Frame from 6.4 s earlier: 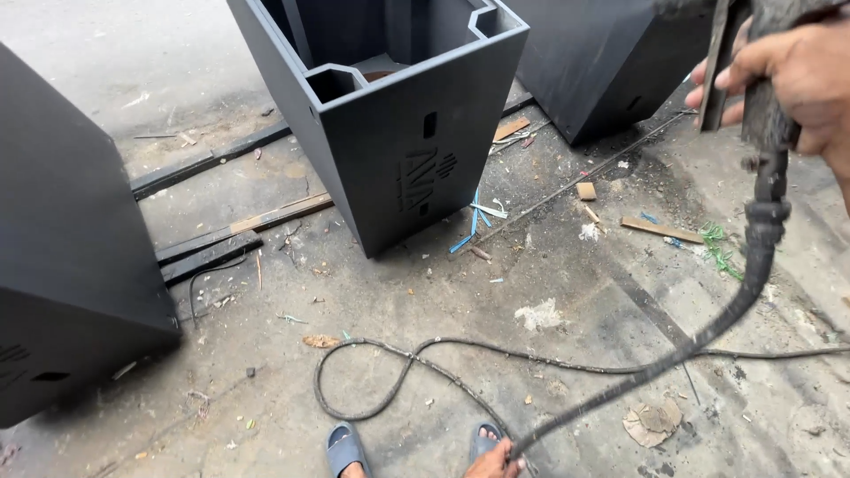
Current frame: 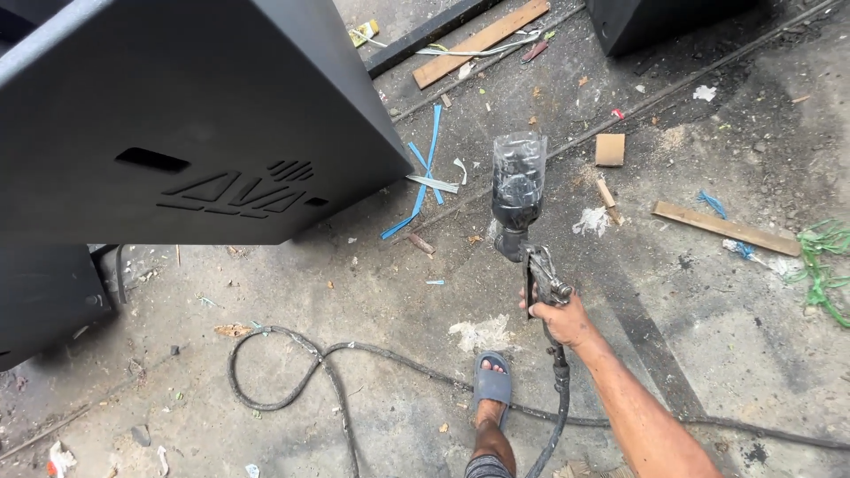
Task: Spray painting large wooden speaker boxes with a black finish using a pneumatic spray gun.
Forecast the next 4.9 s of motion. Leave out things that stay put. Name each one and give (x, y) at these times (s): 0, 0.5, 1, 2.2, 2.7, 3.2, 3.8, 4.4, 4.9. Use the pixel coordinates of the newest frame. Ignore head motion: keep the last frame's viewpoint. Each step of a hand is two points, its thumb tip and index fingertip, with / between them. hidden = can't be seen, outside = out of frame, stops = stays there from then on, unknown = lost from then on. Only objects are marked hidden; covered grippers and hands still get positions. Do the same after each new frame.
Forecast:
spray gun with plastic bottle cup: (518, 239) (547, 253) outside outside outside outside outside outside outside
right hand: (529, 314)/(526, 298) (552, 376)/(552, 335) outside outside outside outside outside outside outside

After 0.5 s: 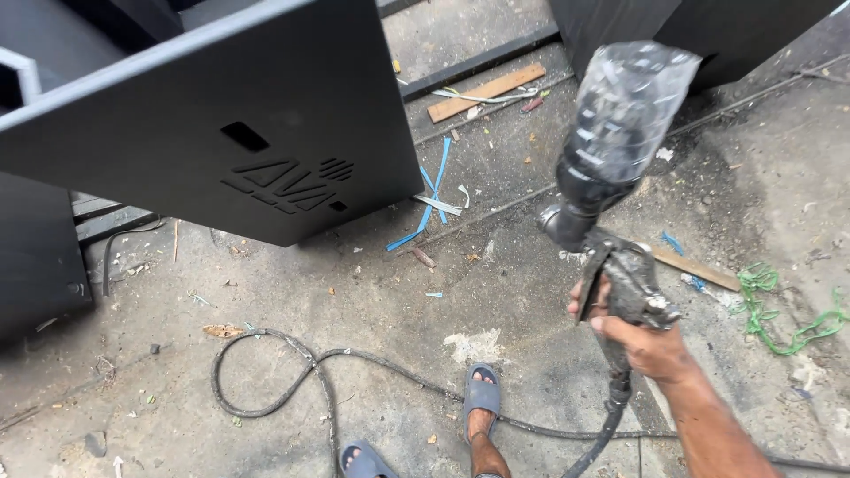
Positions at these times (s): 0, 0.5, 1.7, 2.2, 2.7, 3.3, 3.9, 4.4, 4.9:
spray gun with plastic bottle cup: (584, 228) (379, 399) outside outside outside outside outside outside outside
right hand: (585, 325)/(585, 293) outside outside outside outside outside outside outside outside

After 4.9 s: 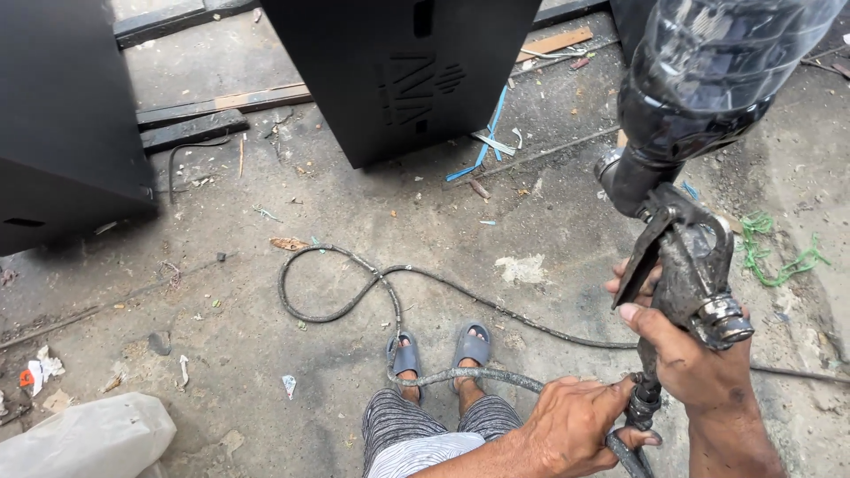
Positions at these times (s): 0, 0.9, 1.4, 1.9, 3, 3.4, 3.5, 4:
spray gun with plastic bottle cup: (657, 197) (522, 293) (588, 238) (673, 216) (560, 189) (657, 155) (665, 155) (531, 219)
black air hose: (381, 275) (366, 268) (362, 266) (378, 263) (345, 270) (356, 270) stops
left hand: (652, 443)/(637, 385) (526, 407)/(536, 400) (582, 427)/(586, 385) (604, 427)/(619, 364) (596, 451)/(588, 351) (637, 414)/(628, 336) (639, 404)/(629, 334) (590, 432)/(567, 377)
right hand: (625, 310)/(641, 284) (521, 388)/(538, 367) (569, 338)/(566, 297) (627, 313)/(637, 278) (557, 305)/(554, 269) (619, 262)/(628, 249) (624, 258)/(633, 252) (533, 327)/(526, 297)

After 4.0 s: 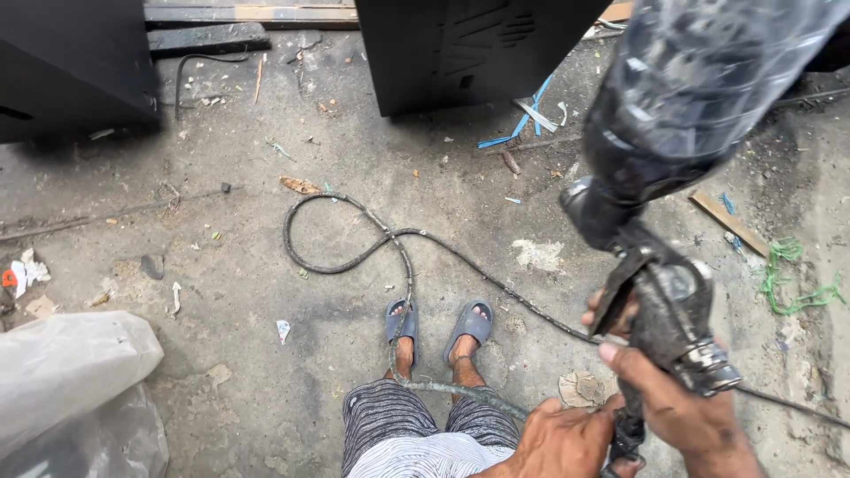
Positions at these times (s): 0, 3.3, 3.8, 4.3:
spray gun with plastic bottle cup: (627, 223) (562, 287) (480, 324) (546, 294)
black air hose: (392, 235) (410, 228) stops
left hand: (640, 466)/(618, 400) (528, 339)/(523, 367) unknown
right hand: (604, 346)/(600, 311) (525, 328)/(538, 313) (478, 362)/(495, 342) (519, 339)/(525, 320)

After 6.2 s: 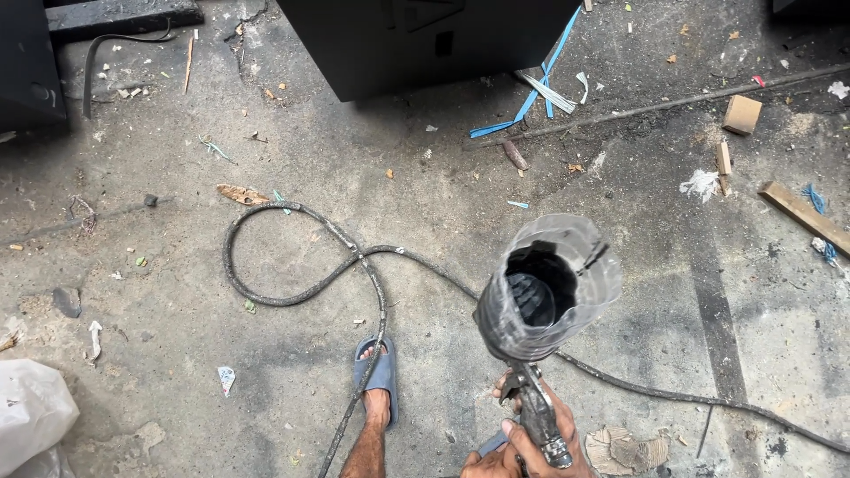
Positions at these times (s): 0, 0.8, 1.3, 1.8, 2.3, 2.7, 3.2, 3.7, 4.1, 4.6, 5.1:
spray gun with plastic bottle cup: (521, 339) (650, 317) (519, 342) (502, 329) (594, 295) (571, 288) (428, 319) (474, 300) (537, 279) (616, 269) (504, 294)
left hand: (504, 420)/(525, 449) (554, 456)/(552, 437) unknown
right hand: (502, 421)/(500, 383) (582, 400)/(598, 368) (502, 429)/(512, 392) (490, 412)/(490, 393) (548, 386)/(560, 353) (519, 381)/(518, 380) (432, 390)/(433, 365) (462, 375)/(466, 350) (513, 357)/(515, 340) (559, 344)/(568, 325) (485, 380)/(491, 356)

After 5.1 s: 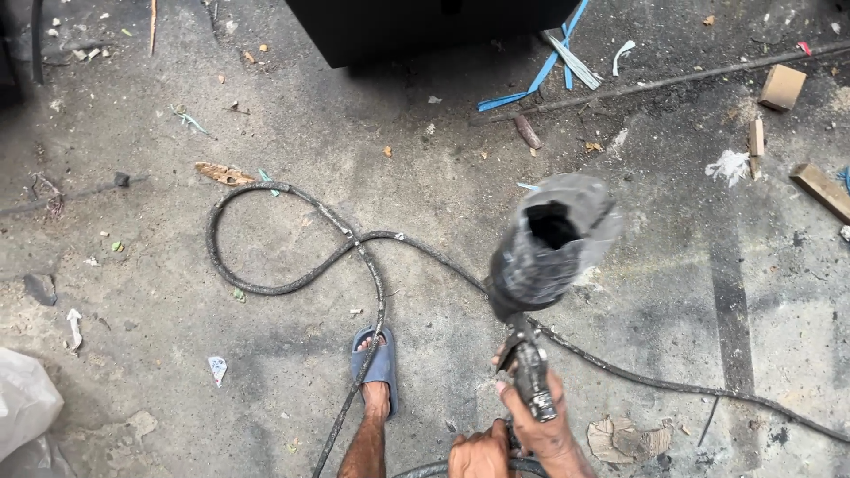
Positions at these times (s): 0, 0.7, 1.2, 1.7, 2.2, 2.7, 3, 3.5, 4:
spray gun with plastic bottle cup: (521, 295) (529, 297) (659, 287) (532, 313) (539, 304) (645, 282) (705, 286) (506, 323) (579, 306)
left hand: (507, 446)/(500, 433) (510, 454)/(502, 432) (541, 445)/(553, 408) (522, 457)/(510, 448) (538, 456)/(513, 436) (542, 463)/(551, 415) (558, 455)/(569, 418) (517, 460)/(512, 446) (545, 472)/(531, 444)
right hand: (498, 389)/(505, 364) (505, 391)/(508, 371) (589, 378)/(606, 348) (509, 414)/(512, 388) (514, 412)/(523, 382) (586, 386)/(595, 350) (622, 378)/(623, 363) (505, 431)/(516, 405) (542, 420)/(546, 374)

